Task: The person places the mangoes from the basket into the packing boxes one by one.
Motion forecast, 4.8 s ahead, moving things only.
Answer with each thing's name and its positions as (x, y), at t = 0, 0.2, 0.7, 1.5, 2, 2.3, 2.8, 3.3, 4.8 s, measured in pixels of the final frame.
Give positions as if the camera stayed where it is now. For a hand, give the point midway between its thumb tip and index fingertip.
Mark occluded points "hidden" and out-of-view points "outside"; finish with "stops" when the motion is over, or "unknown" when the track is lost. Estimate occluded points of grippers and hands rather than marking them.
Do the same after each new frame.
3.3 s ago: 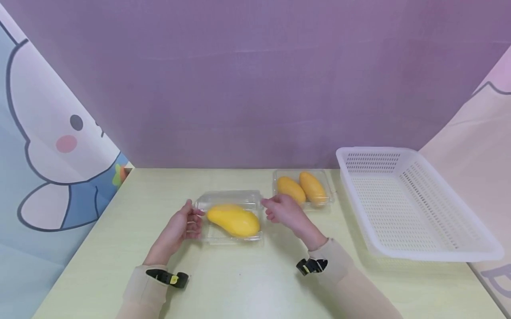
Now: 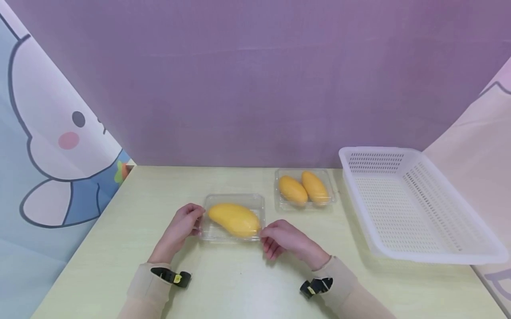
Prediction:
clear plastic box with one large mango: (233, 218) (233, 218) (233, 219) (232, 218) (233, 219) (233, 218) (233, 218) (234, 216) (238, 206)
right hand: (259, 242) (259, 242) (257, 241) (258, 242) (258, 242) (259, 241) (259, 241) (259, 238) (260, 225)

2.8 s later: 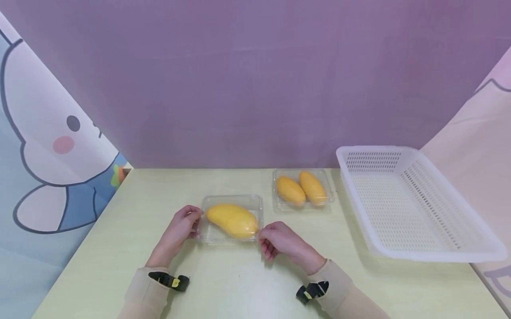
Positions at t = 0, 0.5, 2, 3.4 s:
clear plastic box with one large mango: (232, 220) (232, 218) (236, 208) (237, 200)
right hand: (258, 243) (257, 240) (258, 226) (259, 218)

